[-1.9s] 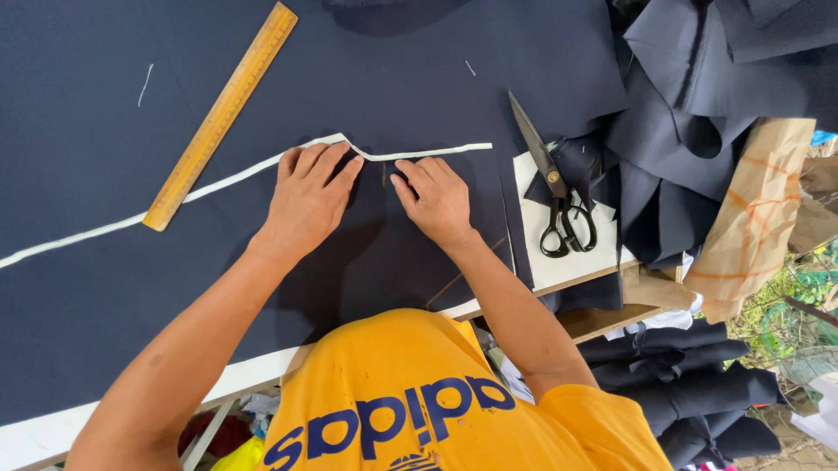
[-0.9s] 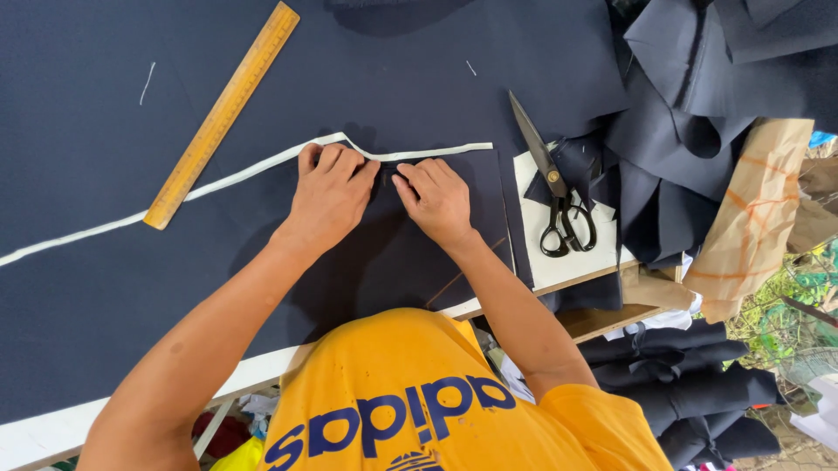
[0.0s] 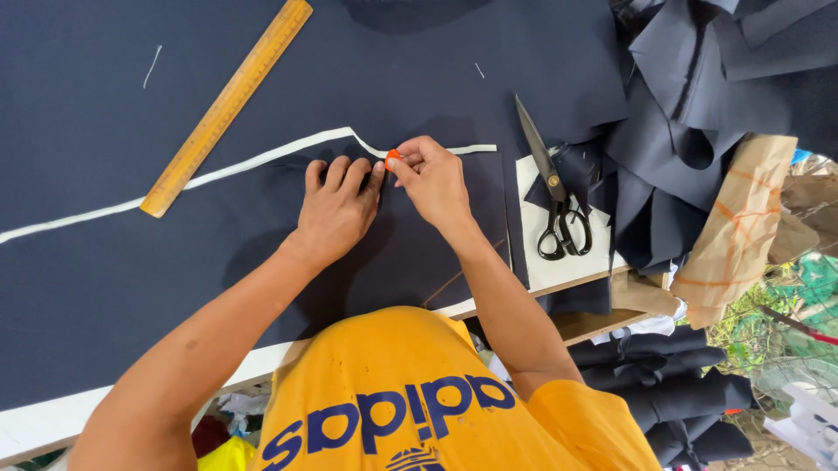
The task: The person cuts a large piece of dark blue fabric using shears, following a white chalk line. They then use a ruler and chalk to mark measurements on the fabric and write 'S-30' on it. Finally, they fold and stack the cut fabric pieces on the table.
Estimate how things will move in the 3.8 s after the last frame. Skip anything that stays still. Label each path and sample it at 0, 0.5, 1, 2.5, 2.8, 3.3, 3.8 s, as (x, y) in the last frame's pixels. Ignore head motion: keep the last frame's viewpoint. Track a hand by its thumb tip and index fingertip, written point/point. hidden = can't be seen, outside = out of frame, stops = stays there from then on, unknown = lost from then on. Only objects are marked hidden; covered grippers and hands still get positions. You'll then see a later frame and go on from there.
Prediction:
orange tailor's chalk: (393, 158) (393, 159) (401, 148) (399, 153) (432, 181) (413, 162) (397, 155)
right hand: (394, 164)/(396, 154) (388, 157)/(393, 157) (404, 155)/(401, 140) (389, 155)/(393, 154) (438, 170)/(435, 165) (410, 161)/(411, 141) (392, 158)/(393, 158)

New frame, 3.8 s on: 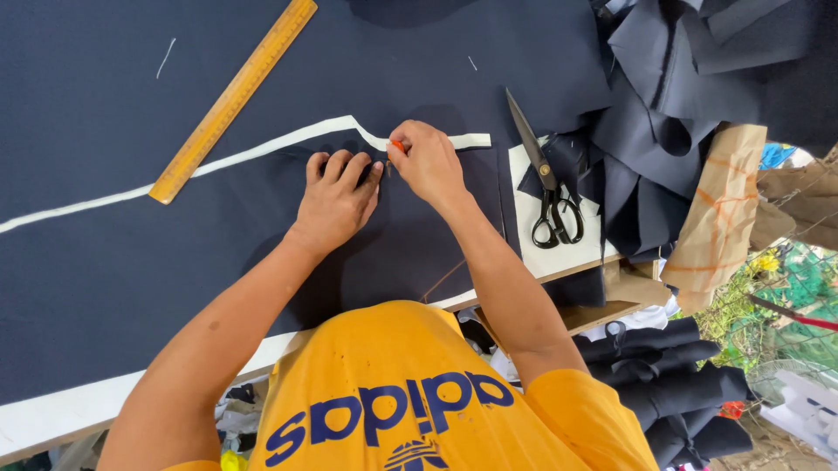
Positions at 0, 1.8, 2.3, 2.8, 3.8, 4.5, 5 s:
orange tailor's chalk: (397, 145) (509, 281) (513, 281) (532, 274) (486, 275) (272, 248) (254, 237)
navy fabric panel with orange chalk line: hidden hidden hidden (586, 162) (589, 176) (439, 183) (439, 183)
right hand: (392, 148)/(393, 148) (490, 275)/(509, 267) (496, 275)/(510, 274) (514, 260)/(520, 247) (472, 272)/(477, 259) (270, 255)/(275, 233) (252, 239)/(259, 224)

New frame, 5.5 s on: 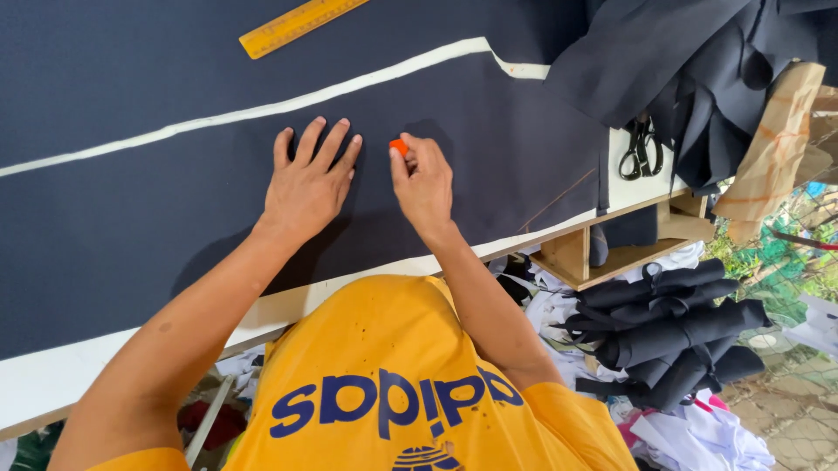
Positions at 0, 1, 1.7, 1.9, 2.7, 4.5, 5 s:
orange tailor's chalk: (398, 147) (413, 181) (434, 167) (464, 157) (469, 163) hidden hidden
navy fabric panel marked S-30: (216, 203) (216, 203) (216, 203) (216, 203) (216, 203) (247, 211) (260, 214)
left hand: (352, 167)/(360, 139) (389, 135)/(402, 106) (410, 157)/(427, 126) (410, 158)/(426, 129) (439, 138)/(458, 112) unknown
right hand: (393, 149)/(402, 133) (412, 181)/(414, 179) (431, 169)/(434, 160) (463, 159)/(467, 147) (467, 163)/(473, 174) (575, 195)/(593, 196) (536, 202)/(550, 206)

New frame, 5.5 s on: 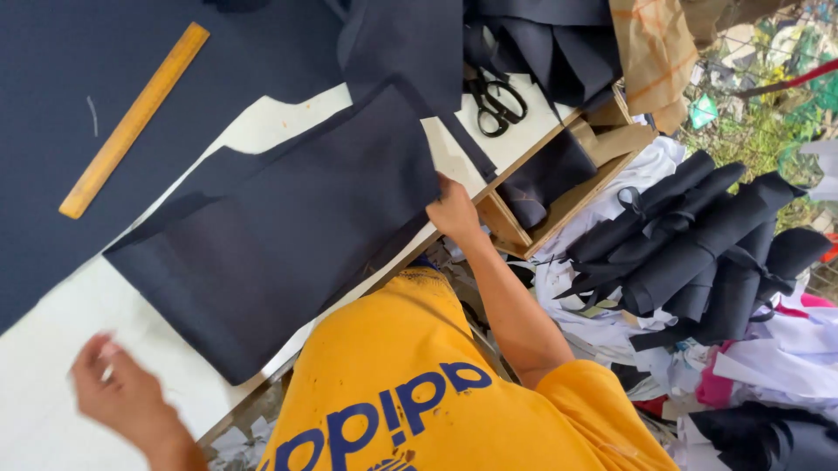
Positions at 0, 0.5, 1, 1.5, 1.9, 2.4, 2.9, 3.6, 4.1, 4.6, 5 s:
wooden ruler: (134, 120) (134, 120) (134, 120) (134, 120) (134, 120) (134, 120) (134, 120) (134, 120) (134, 120) (134, 120) (228, 212)
orange tailor's chalk: hidden hidden hidden hidden hidden (621, 182) (437, 77) hidden hidden hidden hidden
navy fabric panel marked S-30: (281, 235) (239, 248) (342, 190) (391, 159) (596, 163) (579, 167) stops
left hand: (125, 347)/(123, 330) (184, 311)/(175, 295) (223, 261)/(219, 253) (368, 224)/(351, 222) (548, 180)/(528, 155) (482, 185)/(484, 167) (357, 133)/(338, 99) outside unknown
right hand: (422, 185)/(421, 183) (372, 204)/(386, 201) (416, 198)/(429, 222) (430, 219)/(436, 199) (552, 197)/(567, 189) (602, 164)/(610, 162) (424, 83)/(419, 65) (138, 68)/(146, 32) (207, 161)/(218, 121) (257, 91)/(262, 15) outside

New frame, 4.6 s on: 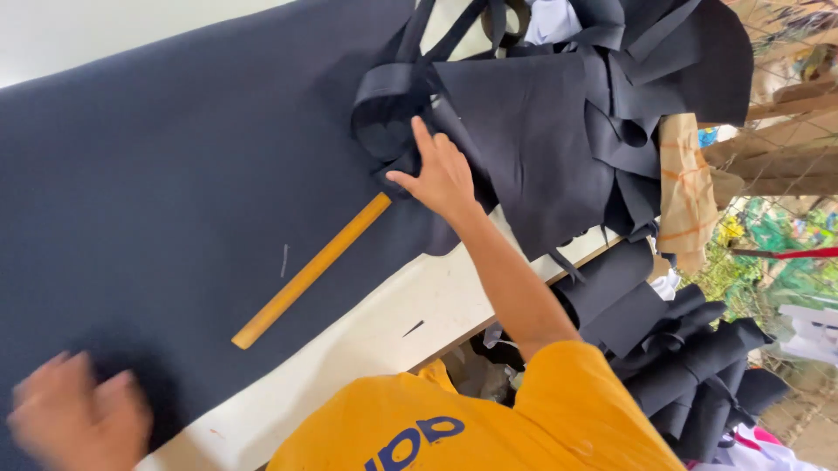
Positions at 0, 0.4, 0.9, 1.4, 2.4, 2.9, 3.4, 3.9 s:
wooden ruler: (312, 271) (325, 259) (294, 271) (243, 226) (311, 185) (392, 167) (564, 73) (521, 69)
navy fabric panel with orange chalk line: (530, 144) (530, 144) (530, 144) (530, 144) (530, 144) (632, 96) (622, 110) (628, 120)
long navy fabric strips: (395, 105) (572, 32) (532, 39) (532, 39) hidden hidden hidden hidden
left hand: (121, 370)/(84, 360) (273, 314)/(252, 286) (236, 319)/(224, 322) (214, 300)/(207, 323) (267, 262)/(248, 257) (337, 232)/(315, 232) (489, 144)/(477, 134) (479, 125)/(469, 126)
right hand: (390, 174)/(416, 118) (601, 22)/(614, 41) (449, 153)/(455, 106) (477, 149)/(478, 130) unknown

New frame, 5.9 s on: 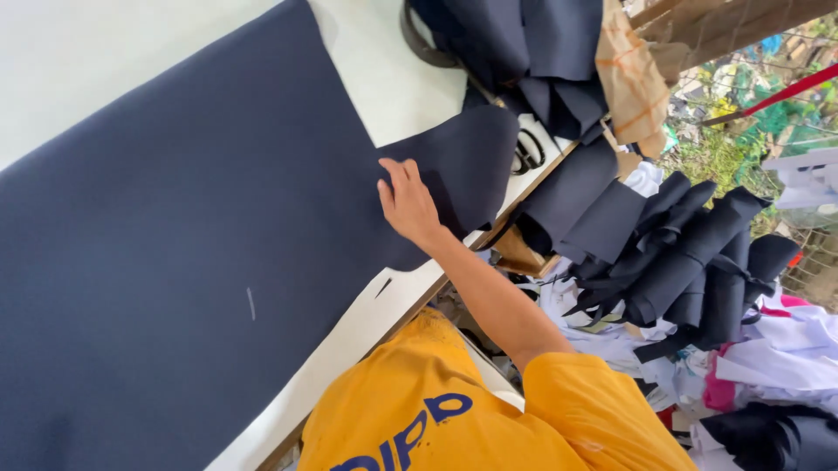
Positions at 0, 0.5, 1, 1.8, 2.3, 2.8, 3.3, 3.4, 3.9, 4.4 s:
wooden ruler: hidden (344, 11) outside stops
navy fabric panel with orange chalk line: (524, 37) (524, 37) (524, 37) (288, 124) (253, 192) (223, 251) (291, 131) (382, 48) outside outside
large navy fabric sheet: (196, 249) (210, 237) (226, 213) (334, 263) stops
right hand: (381, 183)/(381, 161) (400, 88)/(393, 71) (449, 14)/outside (496, 80)/(503, 55) (501, 79)/(512, 55) (365, 154)/(364, 147) (392, 124)/(386, 124) (495, 40)/(490, 39) outside outside

